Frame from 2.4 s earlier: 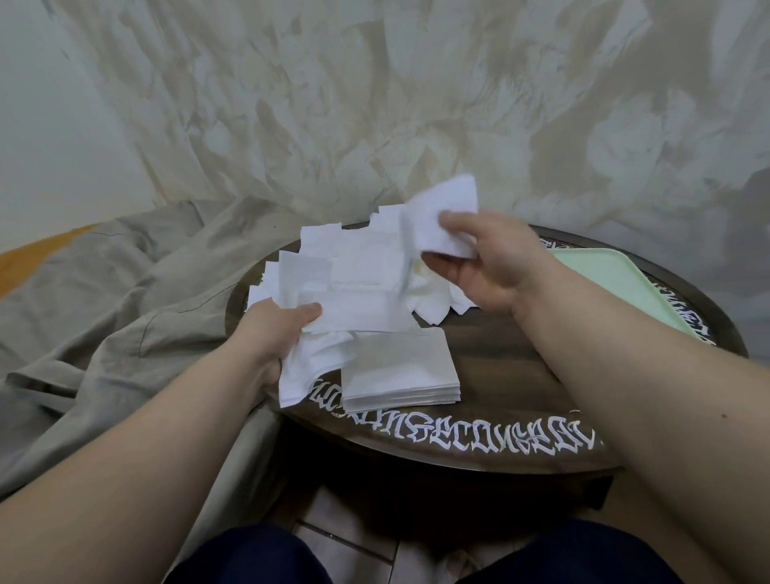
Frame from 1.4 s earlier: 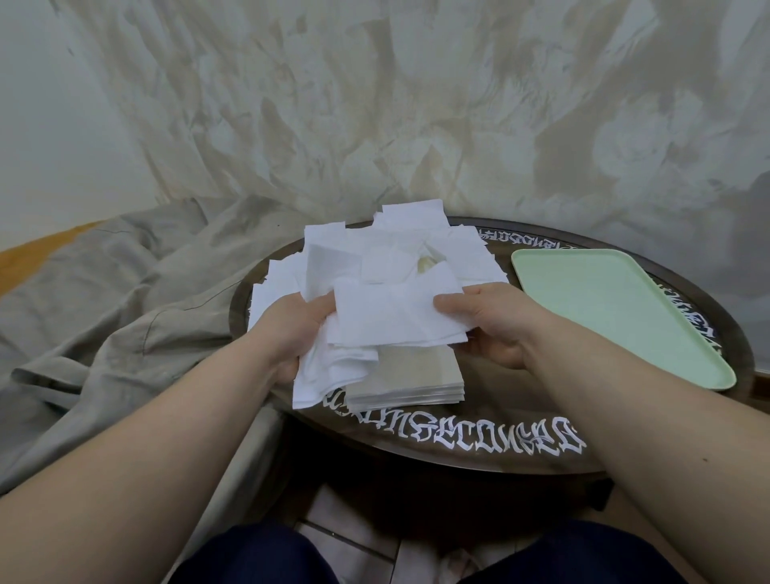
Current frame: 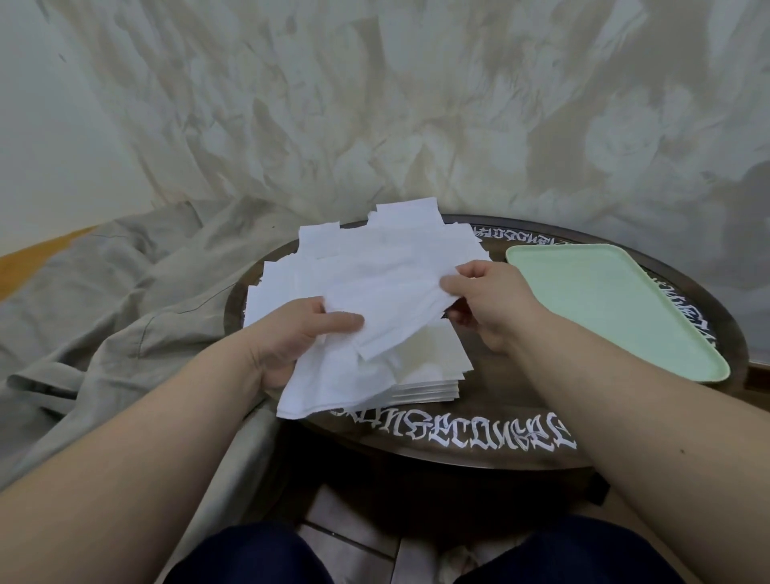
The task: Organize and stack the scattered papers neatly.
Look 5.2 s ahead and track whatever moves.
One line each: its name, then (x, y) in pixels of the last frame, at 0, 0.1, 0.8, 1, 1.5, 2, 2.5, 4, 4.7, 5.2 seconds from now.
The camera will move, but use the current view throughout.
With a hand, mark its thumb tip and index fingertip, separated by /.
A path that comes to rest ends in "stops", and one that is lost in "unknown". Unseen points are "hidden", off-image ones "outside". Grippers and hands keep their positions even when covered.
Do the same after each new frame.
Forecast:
white paper napkin: (391, 301) (396, 297) (437, 353) (437, 353) (437, 353) (437, 353) hidden hidden hidden hidden
white paper napkin: hidden hidden hidden (406, 297) (436, 274) (448, 249) (439, 354) hidden hidden hidden
bunch of white paper napkins: (333, 367) (327, 366) (367, 336) (365, 351) (348, 347) (353, 309) (369, 309) (432, 346) stops
left hand: (369, 334)/(379, 322) (355, 324)/(365, 310) (373, 318)/(387, 297) (383, 332)/(392, 315) (343, 328)/(356, 308) (333, 305)/(335, 279) (361, 284)/(373, 265) (383, 340)/(384, 323) (387, 365)/(386, 350) (382, 364)/(384, 362)
right hand: (440, 284)/(445, 284) (450, 287)/(452, 280) (407, 295)/(414, 281) (408, 310)/(401, 293) (450, 276)/(444, 279) (461, 267)/(452, 275) (427, 280)/(432, 266) (485, 349)/(486, 329) (470, 383)/(481, 373) (480, 373)/(482, 373)

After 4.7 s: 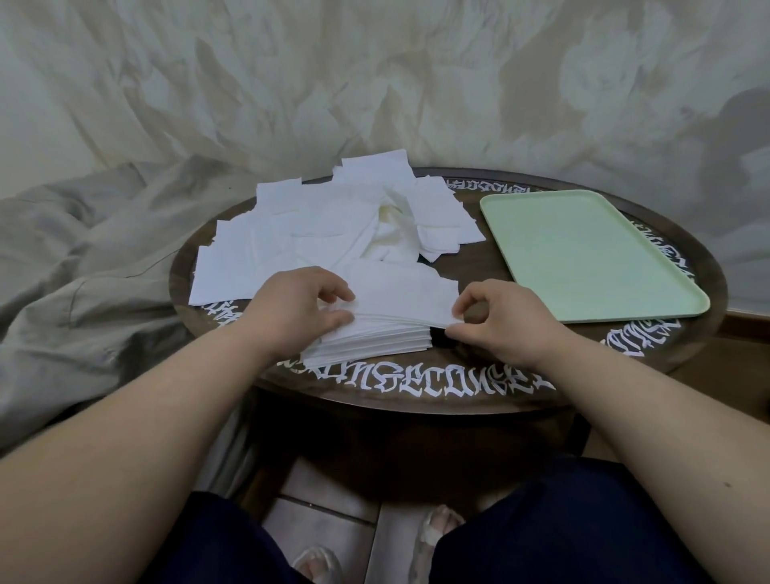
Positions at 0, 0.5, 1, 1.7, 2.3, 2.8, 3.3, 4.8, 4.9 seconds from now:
bunch of white paper napkins: (401, 295) (398, 293) (399, 295) (398, 294) (397, 292) (396, 271) (392, 283) stops
left hand: (351, 315)/(350, 299) (346, 314)/(349, 312) (346, 317)/(348, 319) (344, 313)/(346, 315) (361, 322)/(353, 306) (345, 273)/(346, 272) (347, 312)/(347, 302) (348, 317)/(349, 305) (351, 320)/(351, 305)
right hand: (443, 329)/(454, 316) (454, 317)/(455, 318) (455, 322)/(454, 319) (454, 319)/(452, 319) (449, 310)/(450, 312) (459, 265)/(452, 264) (450, 288)/(442, 285) stops

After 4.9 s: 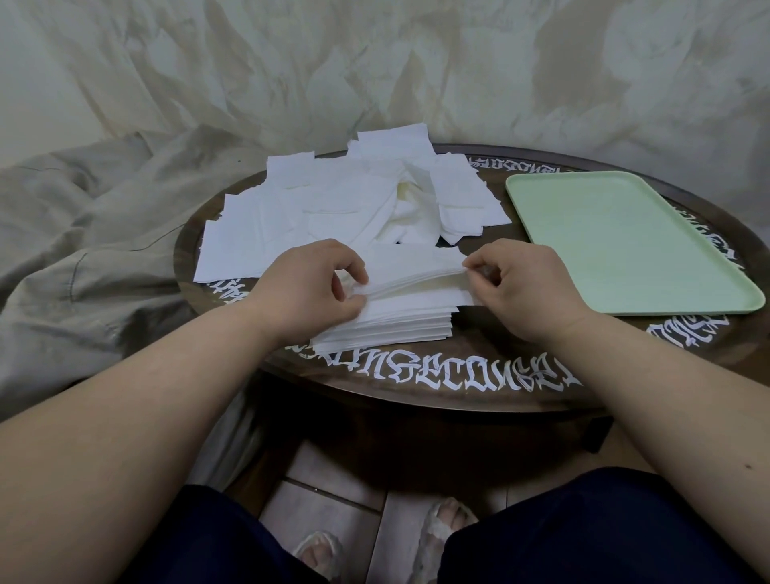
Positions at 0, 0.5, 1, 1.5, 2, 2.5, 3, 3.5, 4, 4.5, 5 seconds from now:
bunch of white paper napkins: (409, 267) (407, 264) (410, 264) (411, 277) (411, 280) (408, 270) (391, 231) (388, 277) (384, 282) (389, 284) (391, 281)
left hand: (366, 304)/(366, 287) (349, 280)/(354, 272) (347, 284)/(350, 278) (358, 309)/(356, 304) (360, 315)/(357, 307) (366, 307)/(361, 293) (327, 254)/(330, 247) (330, 310)/(335, 308) (327, 319)/(331, 318) (339, 331)/(335, 318) (338, 317)/(333, 317)
right hand: (472, 268)/(464, 263) (470, 267)/(463, 258) (477, 272)/(471, 268) (475, 286)/(473, 288) (470, 316)/(467, 290) (471, 264)/(469, 258) (461, 232)/(452, 224) (453, 279)/(446, 274) (447, 285)/(441, 283) (450, 286)/(444, 281) (460, 302)/(446, 279)

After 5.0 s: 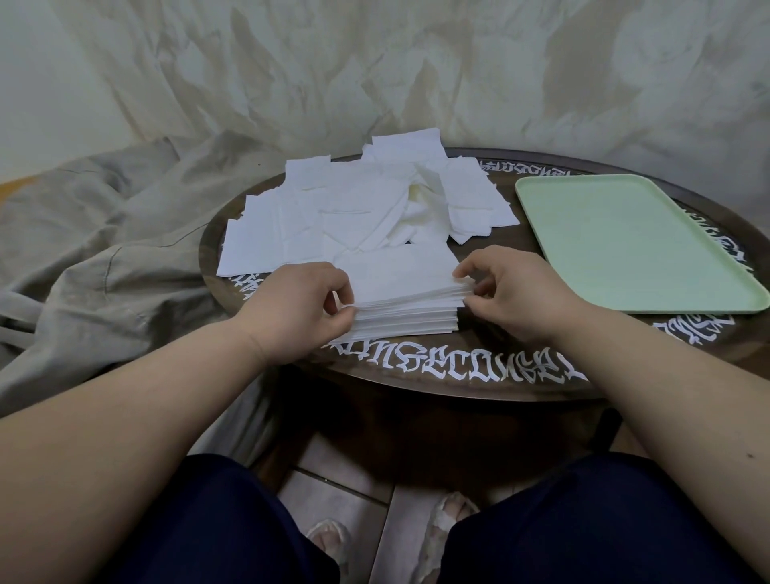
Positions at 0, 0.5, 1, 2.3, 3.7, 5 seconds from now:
left hand: (350, 308)/(345, 308) (352, 308)/(350, 302) (327, 284)/(332, 283) (324, 314)/(336, 308) (337, 299)/(339, 284) (339, 299)/(347, 294)
right hand: (466, 296)/(453, 275) (458, 278)/(451, 268) (449, 278)/(445, 276) (445, 292)/(446, 294) (451, 276)/(455, 265) (460, 302)/(441, 275)

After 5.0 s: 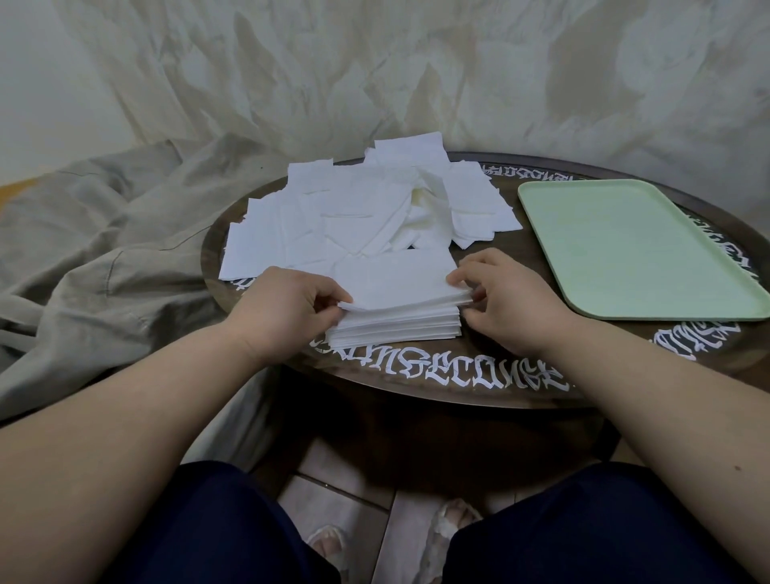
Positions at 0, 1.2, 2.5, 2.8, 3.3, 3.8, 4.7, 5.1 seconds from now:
bunch of white paper napkins: (398, 281) (388, 279) (388, 285) (386, 287) (388, 287) (384, 292) (397, 296) (397, 296)
left hand: (342, 304)/(350, 299) (328, 305)/(331, 300) (347, 344)/(327, 315) (339, 343)/(322, 320) (371, 322)/(359, 276) (361, 308)/(360, 273) (352, 249)/(347, 213) (377, 228)/(382, 203)
right hand: (464, 307)/(444, 280) (454, 290)/(443, 287) (434, 337)/(456, 299) (435, 333)/(445, 298) (424, 323)/(427, 288) (403, 331)/(407, 273) (441, 229)/(461, 185) (446, 218)/(454, 228)

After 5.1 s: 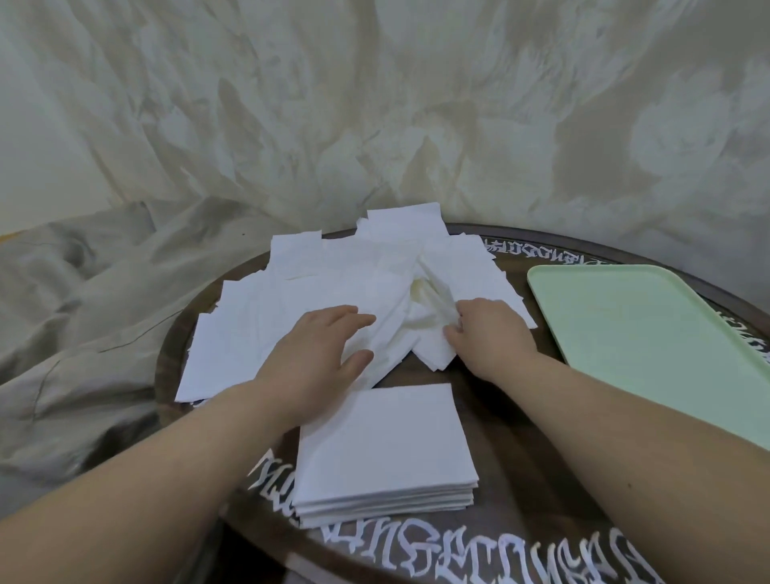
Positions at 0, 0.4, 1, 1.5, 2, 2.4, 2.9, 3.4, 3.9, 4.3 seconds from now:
bunch of white paper napkins: (463, 293) (433, 239) (339, 366) (313, 423) (322, 366) (254, 332) (191, 326) (297, 365) (363, 426) (354, 421)
white paper napkin: hidden hidden hidden (320, 461) (334, 482) (350, 421) (380, 450) (399, 464) (449, 483) (449, 483)
left hand: (370, 345)/(376, 308) (390, 244)/(396, 290) (322, 363)/(338, 343) (306, 379)/(336, 372) (337, 386)/(341, 378) (247, 334)/(247, 345) (176, 335)/(184, 336) (277, 355)/(276, 354) (343, 385)/(345, 384) (324, 375)/(340, 382)
right hand: (450, 321)/(460, 334) (484, 272)/(463, 271) (443, 383)/(399, 362) (381, 411)/(413, 440) (394, 404)/(389, 411) (446, 350)/(430, 352) (479, 387)/(450, 372) (456, 415)/(453, 409) (434, 377)/(440, 375) (432, 383)/(436, 403)

